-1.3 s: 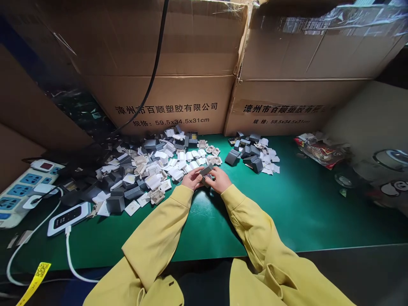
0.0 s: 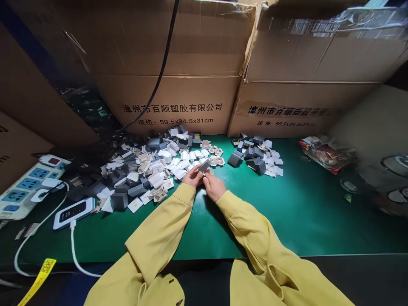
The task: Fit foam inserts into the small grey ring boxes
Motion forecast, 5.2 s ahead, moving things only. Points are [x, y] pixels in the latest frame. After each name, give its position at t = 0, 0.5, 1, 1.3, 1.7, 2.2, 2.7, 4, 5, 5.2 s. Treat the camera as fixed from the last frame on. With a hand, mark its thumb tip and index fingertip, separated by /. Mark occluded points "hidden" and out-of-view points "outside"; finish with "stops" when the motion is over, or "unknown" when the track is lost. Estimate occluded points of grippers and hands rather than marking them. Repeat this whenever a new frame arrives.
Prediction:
small grey ring box: [204, 168] [204, 174] [203, 173] [205, 177] [205, 177] [206, 177] [206, 175] [210, 178] [214, 173] [214, 173]
left hand: [202, 171]/[201, 163] [197, 170]/[200, 163] [204, 173]/[204, 170] [205, 175]/[206, 173] [206, 175]/[207, 173] [207, 176]/[208, 173] [206, 175]/[207, 173] [205, 173]/[210, 173] [212, 182]/[213, 168] [213, 182]/[213, 168]
right hand: [203, 178]/[200, 172] [207, 171]/[205, 180] [208, 173]/[209, 181] [210, 172]/[211, 175] [208, 176]/[209, 173] [209, 176]/[208, 173] [208, 174]/[207, 175] [211, 173]/[210, 168] [212, 178]/[212, 177] [214, 179]/[215, 175]

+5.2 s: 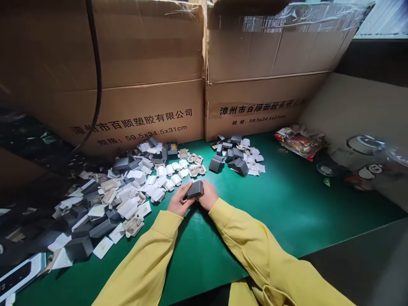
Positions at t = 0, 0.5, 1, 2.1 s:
small grey ring box: [195, 190] [192, 186] [238, 171] [244, 181]
left hand: [195, 199]/[194, 183] [193, 196]/[188, 180] [242, 172]/[238, 158] [118, 225]/[116, 215]
right hand: [197, 195]/[197, 191] [195, 194]/[194, 183] [247, 166]/[242, 165] [210, 197]/[205, 184]

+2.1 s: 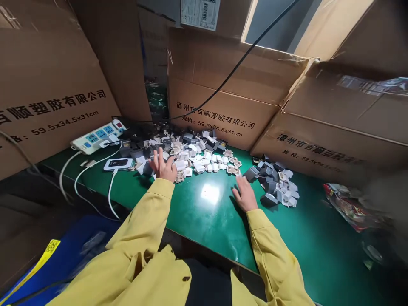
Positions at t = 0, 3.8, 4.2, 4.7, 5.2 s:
small grey ring box: hidden [227, 177] [226, 173] [222, 167] [213, 174]
left hand: [175, 165]/[177, 159] [219, 182]/[225, 182] [220, 178]/[225, 176] [218, 177]/[221, 174] [214, 161]/[218, 164]

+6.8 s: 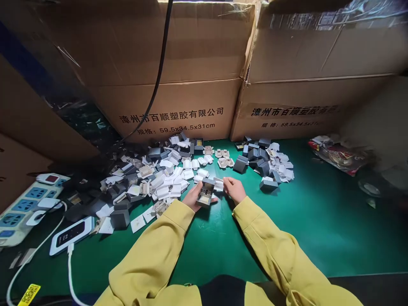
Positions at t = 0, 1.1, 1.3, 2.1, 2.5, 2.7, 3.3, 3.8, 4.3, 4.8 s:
white slotted foam insert: [219, 184] [215, 184] [218, 184] [206, 189] [206, 192] [206, 192] [207, 193] [208, 192] [208, 192] hidden
right hand: [222, 177]/[224, 188] [216, 186]/[213, 183] [217, 185]/[215, 183] [209, 188]/[208, 188] [208, 189]/[207, 189] [208, 188]/[207, 190] [210, 186]/[209, 186] [212, 187]/[213, 189] [212, 186]/[211, 187] [208, 192]/[210, 195]

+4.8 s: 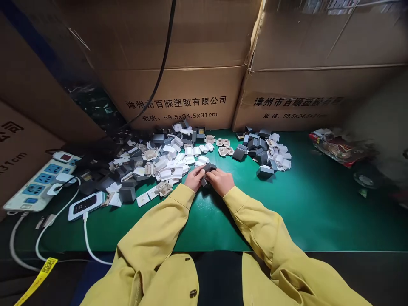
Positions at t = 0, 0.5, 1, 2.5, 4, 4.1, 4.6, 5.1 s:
small grey ring box: [207, 173] [207, 175] [203, 171] [190, 161] [155, 171] [143, 174] [145, 173] [169, 172]
white slotted foam insert: hidden hidden hidden [190, 161] [156, 170] [144, 173] [145, 173] [170, 171]
left hand: [206, 169]/[207, 165] [205, 172]/[206, 168] [201, 170]/[200, 164] [188, 155]/[191, 151] [149, 166]/[155, 157] [134, 170]/[139, 159] [137, 169]/[142, 160] [164, 164]/[171, 160]
right hand: [207, 175]/[209, 178] [205, 177]/[210, 181] [206, 174]/[204, 173] [204, 150]/[202, 141] [203, 154]/[199, 153] [200, 157]/[195, 156] [184, 168]/[187, 168] [184, 168]/[185, 162]

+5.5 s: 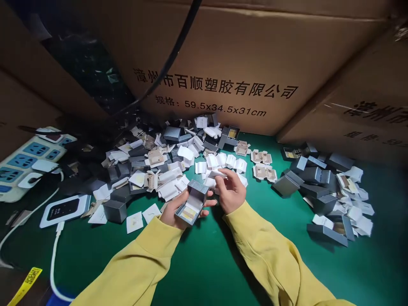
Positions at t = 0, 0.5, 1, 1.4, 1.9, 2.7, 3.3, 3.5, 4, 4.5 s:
small grey ring box: [191, 204] [193, 199] [213, 201] [208, 190] [211, 190] [220, 199] [220, 198] [221, 199] [223, 204] [224, 216]
white slotted foam insert: [193, 205] [194, 201] [213, 204] [208, 193] [210, 192] [218, 201] [218, 200] [218, 201] [220, 205] [223, 217]
white foam lid insert: [217, 174] [210, 171] [231, 193] [227, 186] [229, 187] [222, 195] [224, 195] [223, 196] [225, 194] [227, 203]
left hand: [189, 191]/[201, 188] [187, 188]/[201, 184] [208, 190]/[219, 183] [205, 183]/[217, 181] [207, 181]/[214, 176] [216, 190]/[221, 182] [216, 189]/[221, 180] [217, 190]/[220, 182] [221, 194]/[225, 184] [225, 210]/[225, 202]
right hand: [216, 177]/[216, 171] [213, 179]/[221, 165] [238, 194]/[235, 182] [231, 190]/[233, 183] [239, 191]/[236, 183] [230, 196]/[223, 195] [234, 198]/[227, 197] [232, 199]/[224, 198] [232, 195]/[225, 194] [230, 202]/[226, 197]

